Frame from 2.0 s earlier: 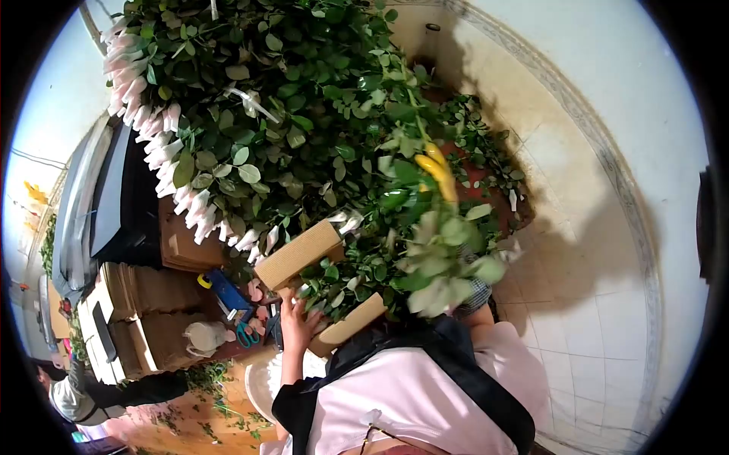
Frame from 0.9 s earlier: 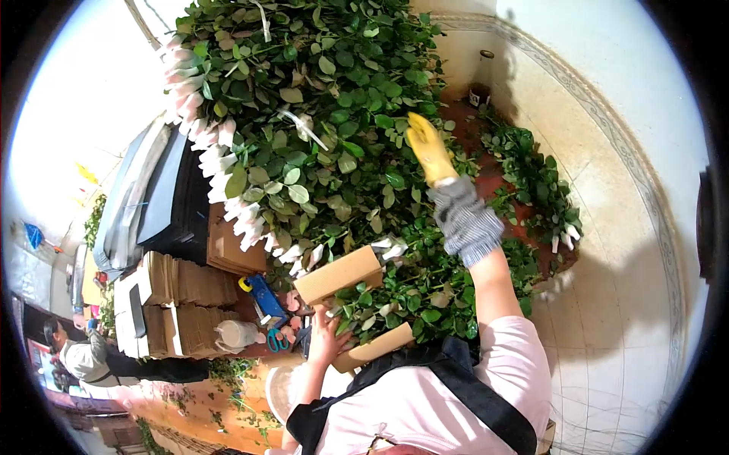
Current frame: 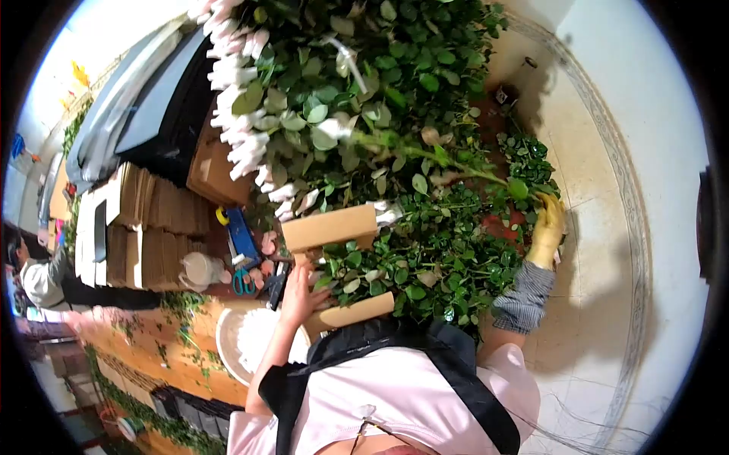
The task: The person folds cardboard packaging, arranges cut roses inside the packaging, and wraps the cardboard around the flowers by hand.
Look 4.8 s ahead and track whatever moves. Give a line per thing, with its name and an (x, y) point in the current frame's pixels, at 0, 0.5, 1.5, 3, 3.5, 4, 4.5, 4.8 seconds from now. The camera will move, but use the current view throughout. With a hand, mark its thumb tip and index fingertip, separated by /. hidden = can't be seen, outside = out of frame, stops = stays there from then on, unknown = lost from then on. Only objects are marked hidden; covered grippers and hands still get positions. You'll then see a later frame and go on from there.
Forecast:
long-stemmed rose: (421, 155) (395, 252) (393, 255) (364, 271) (365, 278) (365, 270) (360, 268) hidden
white foam bud sleeve: (334, 129) (308, 255) (306, 256) (312, 279) (319, 290) (301, 280) (279, 279) hidden
left hand: (326, 290)/(313, 267) (325, 292)/(315, 276) (327, 291)/(320, 271) (313, 290)/(301, 292) (310, 289)/(305, 295) (307, 276)/(300, 280) (288, 272)/(285, 278) (305, 265)/(300, 269)
right hand: (545, 211)/(544, 195) (498, 253)/(500, 236) (397, 249)/(391, 246) (346, 285)/(349, 282) (345, 282)/(345, 281) (339, 272)/(332, 267) (326, 270)/(338, 265) (340, 266)/(344, 267)

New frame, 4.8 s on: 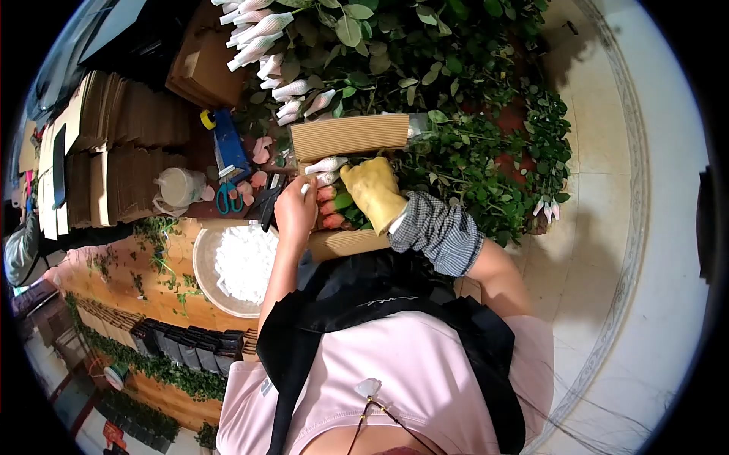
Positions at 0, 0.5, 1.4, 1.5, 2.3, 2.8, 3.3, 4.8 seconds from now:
left hand: (315, 179)/(307, 184) (322, 180)/(311, 179) (304, 205)/(302, 205) (311, 204)/(309, 201) (314, 212)/(313, 199) (344, 217)/(336, 202) (348, 214)/(338, 201) (113, 188)/(84, 200)
right hand: (356, 182)/(360, 184) (357, 179)/(361, 183) (335, 203)/(334, 192) (347, 207)/(351, 201) (347, 216)/(347, 208) (338, 195)/(342, 195) (343, 189)/(344, 183) (338, 182)/(339, 162)

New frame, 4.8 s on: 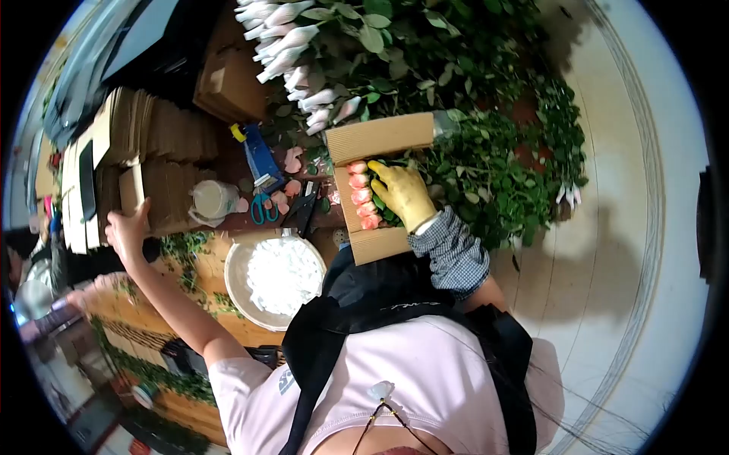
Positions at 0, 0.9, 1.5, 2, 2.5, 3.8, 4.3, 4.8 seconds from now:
small cardboard divider strip: (132, 189) (365, 193) (375, 196) (374, 192) (373, 191) hidden hidden hidden
left hand: (146, 201)/(115, 214) (360, 199)/(354, 207) (385, 223)/(370, 175) (384, 218)/(369, 175) (378, 212)/(372, 176) (371, 219)/(355, 197) (311, 226)/(286, 216) (319, 232)/(306, 211)
right hand: (373, 182)/(373, 163) (387, 174)/(383, 169) (376, 175)/(380, 164) (422, 247)/(412, 234) (403, 227)/(408, 219) (425, 189)/(417, 168) (378, 204)/(360, 191) (377, 202)/(357, 189)

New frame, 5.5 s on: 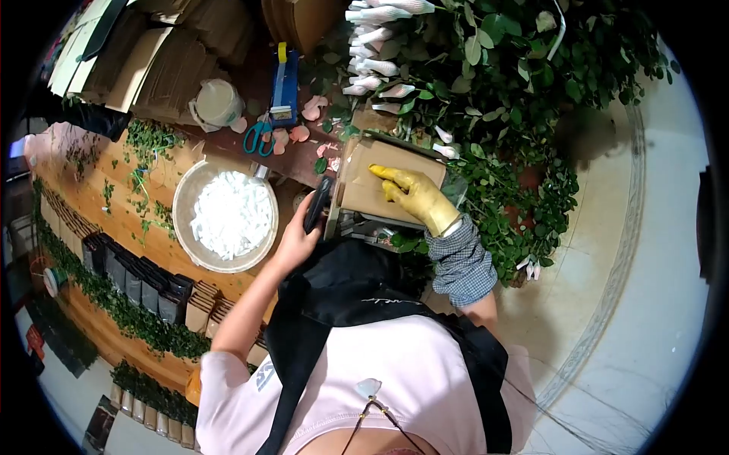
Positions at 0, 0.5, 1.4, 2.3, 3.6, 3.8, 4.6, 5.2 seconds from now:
black stapler: (318, 205) (316, 208) (330, 157) (436, 219) (475, 225) (370, 191) (305, 154) (305, 154)
left hand: (320, 229)/(313, 192) (291, 207)/(294, 199) (335, 152)/(334, 170) (394, 207)/(404, 194) (460, 196)/(452, 187) (398, 233)/(381, 199) (281, 175)/(276, 163) (289, 172)/(291, 169)
right hand: (384, 187)/(373, 171) (385, 185)/(374, 172) (387, 181)/(378, 166) (443, 244)/(447, 236) (484, 243)/(468, 231) (383, 249)/(391, 216) (273, 122)/(271, 136) (395, 205)/(412, 223)

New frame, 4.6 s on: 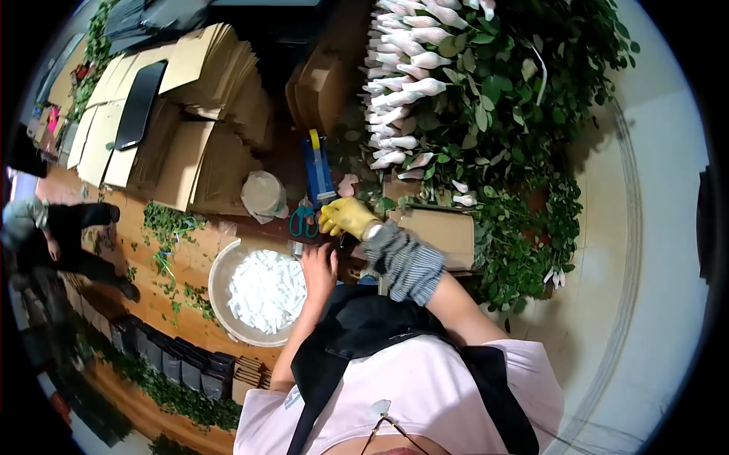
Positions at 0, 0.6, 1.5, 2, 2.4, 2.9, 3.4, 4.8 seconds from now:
cardboard wrapper with bunch of roses: (433, 239) (433, 239) (433, 239) (433, 239) (433, 239) (432, 240) (424, 239) (553, 285)
strip of clear tape: hidden hidden (333, 246) (366, 253) (483, 237) (479, 263) hidden hidden
left hand: (334, 253)/(327, 243) (344, 250)/(344, 246) (323, 208)/(328, 209) (352, 210)/(356, 212) (468, 201)/(469, 192) (470, 267)/(482, 234) (476, 258)/(483, 246) (514, 285)/(516, 233)
right hand: (321, 207)/(320, 219) (439, 260)/(454, 271) (339, 270)/(338, 272) (389, 285)/(387, 284) (511, 255)/(500, 262) (485, 284)/(478, 285) (453, 267)/(445, 264) unknown

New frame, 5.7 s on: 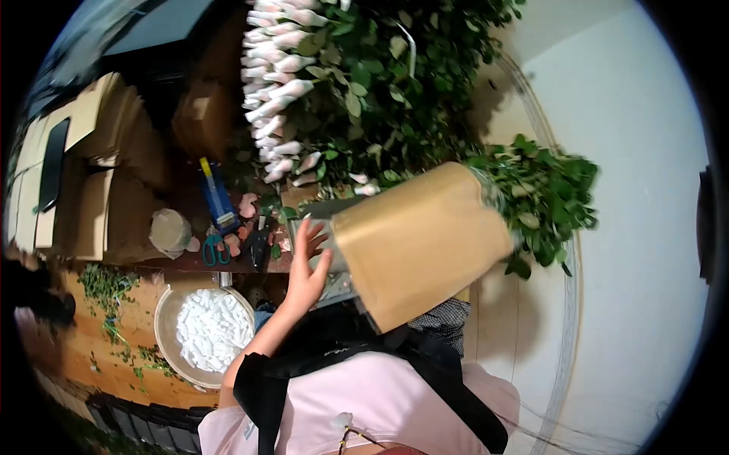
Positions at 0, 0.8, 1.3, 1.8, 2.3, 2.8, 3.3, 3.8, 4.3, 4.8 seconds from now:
cardboard wrapper with bunch of roses: (419, 245) (297, 402) outside outside (311, 446) (311, 446) (311, 446) hidden hidden hidden
left hand: (328, 252)/(307, 217) (290, 430)/(243, 426) outside (351, 435)/(353, 431) (338, 441)/(338, 437) outside outside (312, 362)/(278, 332) (351, 261)/(354, 267) (333, 236)/(337, 233)

